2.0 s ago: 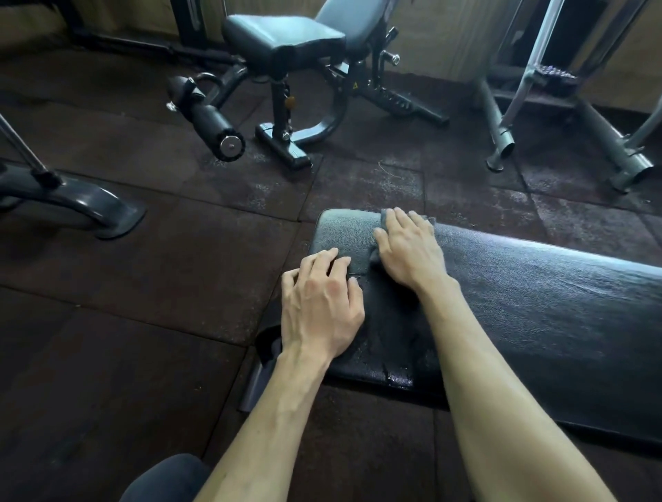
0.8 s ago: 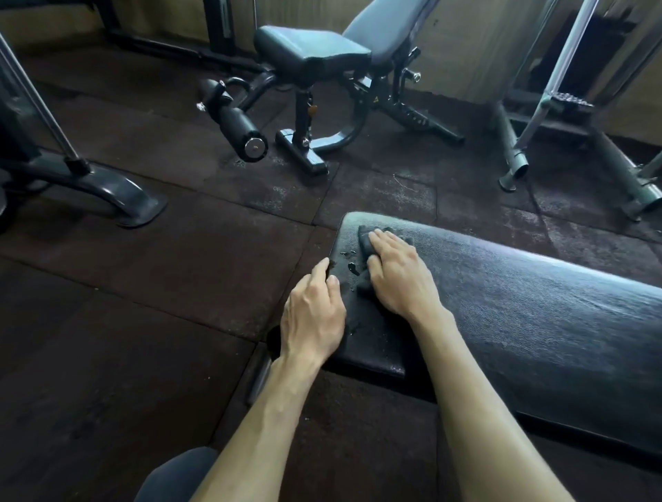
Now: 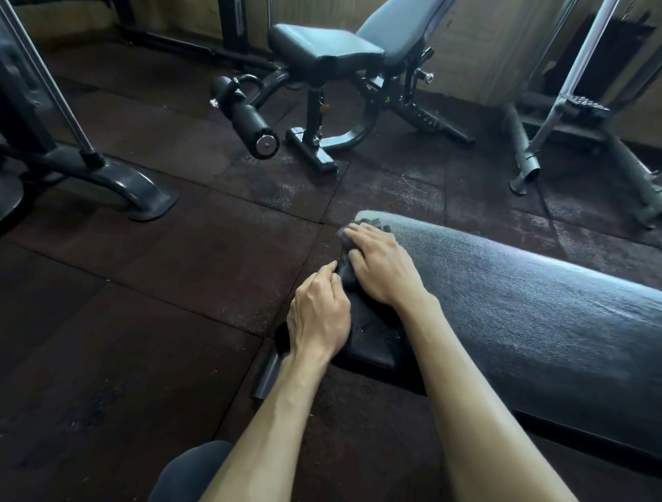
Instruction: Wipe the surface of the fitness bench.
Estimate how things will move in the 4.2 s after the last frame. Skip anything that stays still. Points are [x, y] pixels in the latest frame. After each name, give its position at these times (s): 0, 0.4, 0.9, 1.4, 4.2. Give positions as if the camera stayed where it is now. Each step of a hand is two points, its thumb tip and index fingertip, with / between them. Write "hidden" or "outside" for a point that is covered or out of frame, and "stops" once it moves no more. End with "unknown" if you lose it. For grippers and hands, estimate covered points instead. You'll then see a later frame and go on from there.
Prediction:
dark gray towel: [362, 248] [361, 262] [354, 290] [347, 316] [661, 442]
left hand: [332, 272]/[333, 258] [322, 272]/[332, 266] [289, 276]/[329, 289] [281, 287]/[335, 295] [551, 374]/[545, 358]
right hand: [355, 250]/[346, 236] [354, 260]/[344, 247] [341, 279]/[338, 266] [334, 318]/[332, 288] outside

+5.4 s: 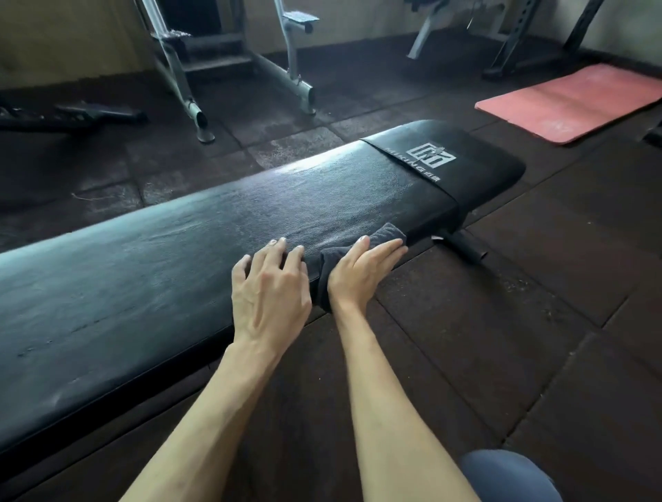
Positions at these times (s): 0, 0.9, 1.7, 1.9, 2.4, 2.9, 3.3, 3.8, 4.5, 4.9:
dark gray towel: [357, 257] [426, 219] [290, 290] [227, 321] [46, 388] [16, 399] [43, 392] [38, 413] outside outside
left hand: [296, 266]/[293, 251] [354, 237]/[347, 224] [192, 293]/[196, 277] [123, 320]/[134, 304] outside outside [22, 352]/[9, 328] [61, 385]/[27, 365] outside outside
right hand: [366, 239]/[398, 243] [436, 206]/[459, 210] [288, 276]/[319, 258] [217, 298]/[235, 274] outside outside [108, 311]/[99, 298] [137, 323]/[140, 308] [84, 361]/[85, 344] [33, 386]/[43, 365]

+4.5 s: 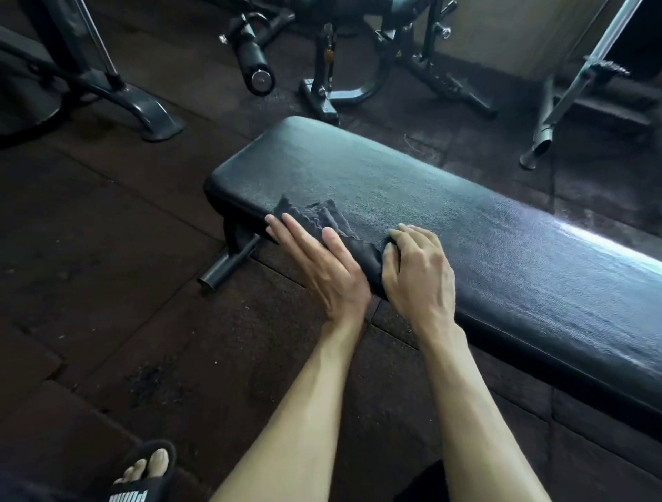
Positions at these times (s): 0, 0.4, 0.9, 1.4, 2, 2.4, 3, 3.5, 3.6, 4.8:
dark gray towel: [321, 230] [290, 221] [273, 213] [244, 184] [236, 163] [243, 163] [264, 146] [296, 119] [292, 121] [378, 147]
left hand: [325, 232]/[286, 221] [295, 217]/[255, 228] [271, 209]/[232, 214] [215, 149]/[217, 156] [228, 161]/[219, 155] [240, 160]/[227, 152] [260, 150]/[242, 137] [294, 117]/[278, 109] [289, 119]/[273, 112] [379, 137]/[375, 142]
right hand: [392, 246]/[394, 236] [366, 233]/[371, 226] [363, 227]/[369, 222] [278, 183]/[287, 177] [270, 173]/[283, 166] [284, 169]/[296, 166] [317, 152]/[333, 147] [326, 155]/[347, 147] [328, 155]/[350, 146] [398, 171]/[423, 169]

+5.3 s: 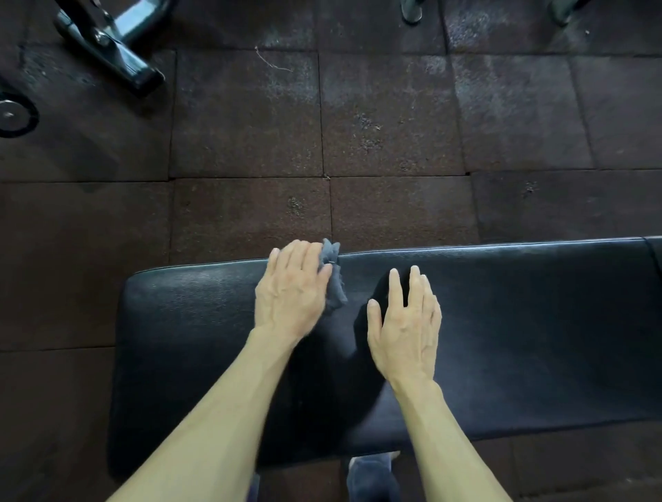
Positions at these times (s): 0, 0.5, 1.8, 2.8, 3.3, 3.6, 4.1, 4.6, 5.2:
dark gray towel: [326, 272] [362, 271] [509, 264] [558, 260] [641, 258] outside outside outside outside
left hand: [321, 267]/[313, 253] [357, 265]/[344, 251] [511, 256]/[491, 249] [559, 250]/[540, 247] [646, 252]/[633, 236] outside/[658, 237] outside outside outside
right hand: [380, 303]/[401, 275] [409, 305]/[429, 277] [542, 302]/[558, 280] [597, 298]/[614, 281] outside outside outside outside outside

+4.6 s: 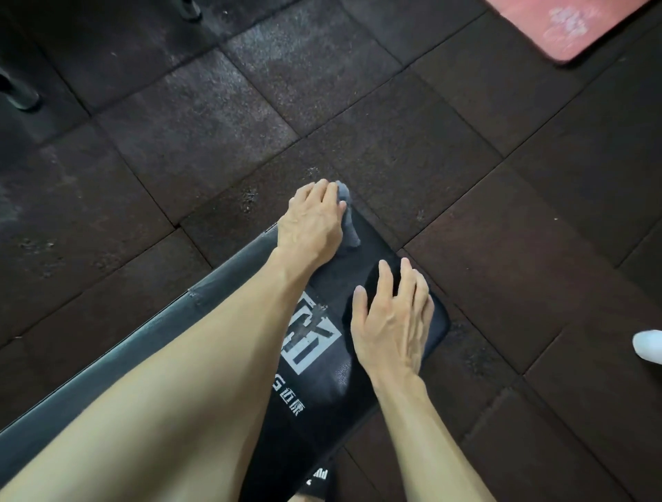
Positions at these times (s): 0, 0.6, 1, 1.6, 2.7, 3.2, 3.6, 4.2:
dark gray towel: [342, 215] [332, 228] [366, 246] [414, 295] [353, 402] [260, 500] outside outside
left hand: [340, 202]/[333, 195] [297, 229]/[283, 210] [297, 226]/[283, 210] [326, 245]/[316, 216] [264, 403]/[268, 358] [201, 467]/[213, 418] [172, 480]/[189, 436] [166, 488]/[191, 440]
right hand: [368, 292]/[390, 268] [333, 216]/[344, 192] [371, 227]/[379, 239] [438, 282]/[431, 293] [343, 402]/[393, 417] [256, 498]/outside outside outside

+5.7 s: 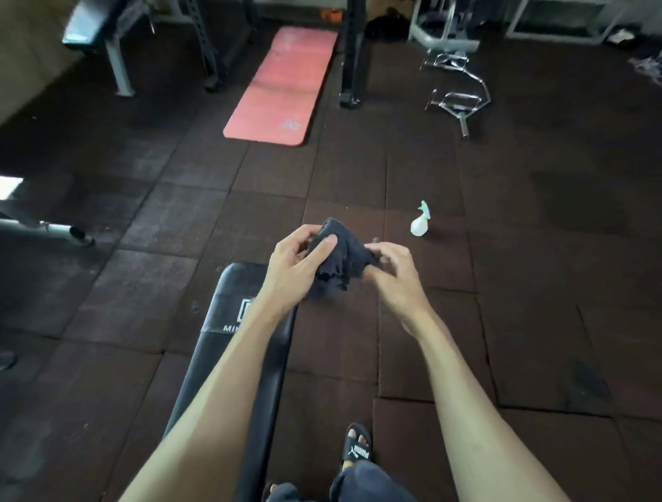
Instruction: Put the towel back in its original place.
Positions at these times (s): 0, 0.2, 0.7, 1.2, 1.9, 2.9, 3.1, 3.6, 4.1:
dark gray towel: [339, 255] [378, 227] [400, 127] [394, 22] outside outside outside outside outside
left hand: [331, 241]/[334, 241] [376, 201]/[378, 201] [397, 106]/[398, 105] [396, 2]/[395, 10] outside outside outside outside outside
right hand: [362, 271]/[355, 254] [383, 234]/[392, 214] [409, 118]/[413, 115] [400, 11]/[399, 14] outside outside outside outside outside

